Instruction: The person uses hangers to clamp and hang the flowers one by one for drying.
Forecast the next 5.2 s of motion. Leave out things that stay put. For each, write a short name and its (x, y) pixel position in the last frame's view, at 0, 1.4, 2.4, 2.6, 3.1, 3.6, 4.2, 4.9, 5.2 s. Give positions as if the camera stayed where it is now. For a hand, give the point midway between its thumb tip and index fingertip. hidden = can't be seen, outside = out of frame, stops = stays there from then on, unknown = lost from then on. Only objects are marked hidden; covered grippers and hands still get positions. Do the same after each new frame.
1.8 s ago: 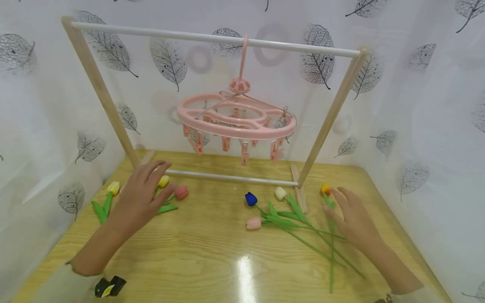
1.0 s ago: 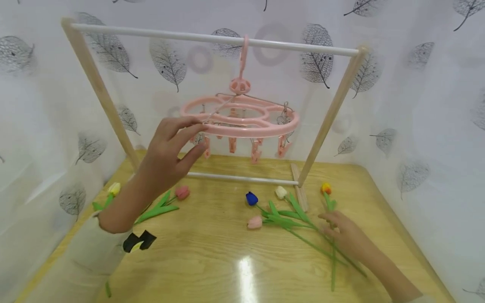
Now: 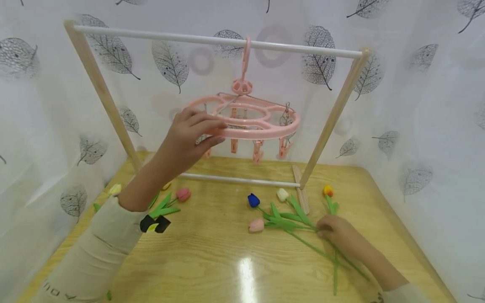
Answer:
light pink tulip: (297, 226) (294, 210) (265, 199) (261, 200) (256, 204) (255, 204) (255, 212) (257, 208) (263, 214)
left hand: (224, 132) (219, 129) (216, 136) (226, 157) (252, 194) (256, 204) (261, 210) (261, 201) (267, 207)
right hand: (317, 233) (323, 213) (298, 199) (294, 199) (284, 196) (278, 196) (278, 198) (283, 177) (278, 181)

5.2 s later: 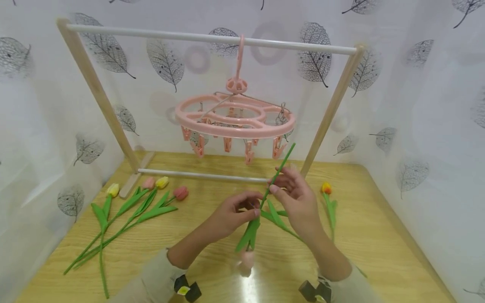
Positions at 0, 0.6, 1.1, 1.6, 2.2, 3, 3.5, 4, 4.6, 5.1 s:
light pink tulip: (258, 212) (263, 211) (263, 211) (253, 200) (233, 179) (231, 165) (236, 170) (239, 171) (240, 173) (243, 170)
left hand: (263, 205) (265, 208) (265, 208) (254, 196) (233, 176) (229, 163) (235, 167) (238, 168) (238, 169) (226, 159)
right hand: (273, 179) (277, 178) (276, 178) (276, 169) (251, 148) (250, 152) (254, 153) (253, 155) (253, 153) (254, 151)

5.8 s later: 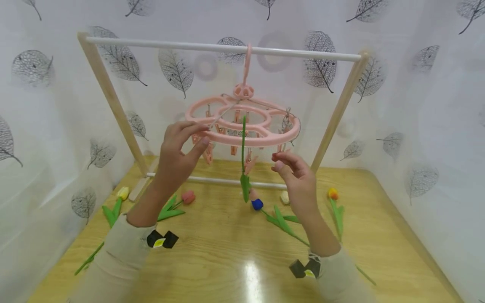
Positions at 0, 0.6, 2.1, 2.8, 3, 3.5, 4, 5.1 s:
orange-yellow tulip: (340, 231) (340, 231) (338, 230) (342, 230) (345, 227) (350, 219) (354, 217) (307, 225)
right hand: (276, 159) (332, 188) (336, 236) (345, 235) (349, 233) (356, 227) (364, 226) (319, 229)

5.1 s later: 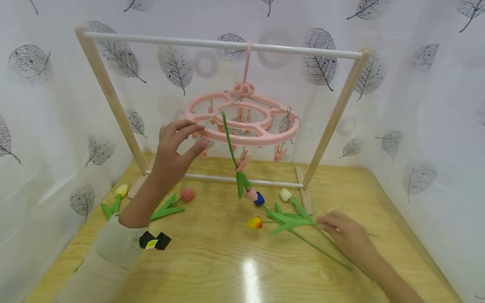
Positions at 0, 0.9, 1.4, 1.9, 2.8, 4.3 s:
orange-yellow tulip: (307, 222) (265, 212) (256, 206) (253, 205) (250, 202) (257, 204)
left hand: (205, 138) (259, 209) (258, 209) (258, 208) (256, 200) (260, 199)
right hand: (319, 226) (283, 217) (272, 211) (267, 208) (273, 193) (274, 168)

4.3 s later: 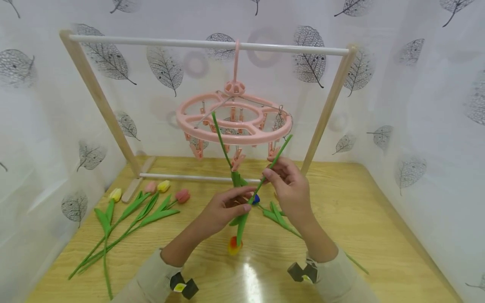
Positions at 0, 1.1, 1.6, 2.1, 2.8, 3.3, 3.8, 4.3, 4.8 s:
orange-yellow tulip: (249, 203) (245, 196) (245, 196) (246, 195) (240, 191) (237, 181) (239, 175) stops
left hand: (253, 198) (248, 193) (247, 193) (248, 193) (242, 186) (240, 176) (239, 171) stops
right hand: (265, 167) (278, 150) (273, 153) (270, 153) (263, 160) (255, 160) (254, 157) (251, 159) (250, 159)

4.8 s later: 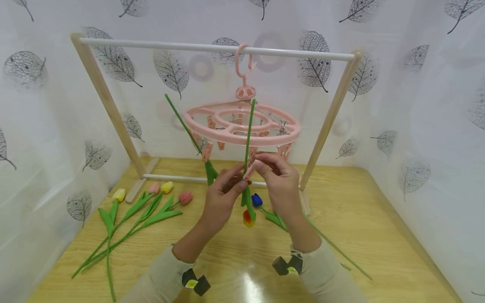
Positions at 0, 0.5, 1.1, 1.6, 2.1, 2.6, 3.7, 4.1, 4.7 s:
pink round clip hanger: (243, 122) (242, 121) (241, 120) (240, 120) (238, 121) (239, 121) (235, 121) stops
left hand: (245, 174) (247, 175) (240, 172) (230, 165) (223, 146) (228, 148) (202, 139) (197, 135) (193, 133)
right hand: (254, 161) (254, 159) (255, 159) (259, 158) (268, 162) (292, 175) (324, 233) (332, 244) (344, 243)

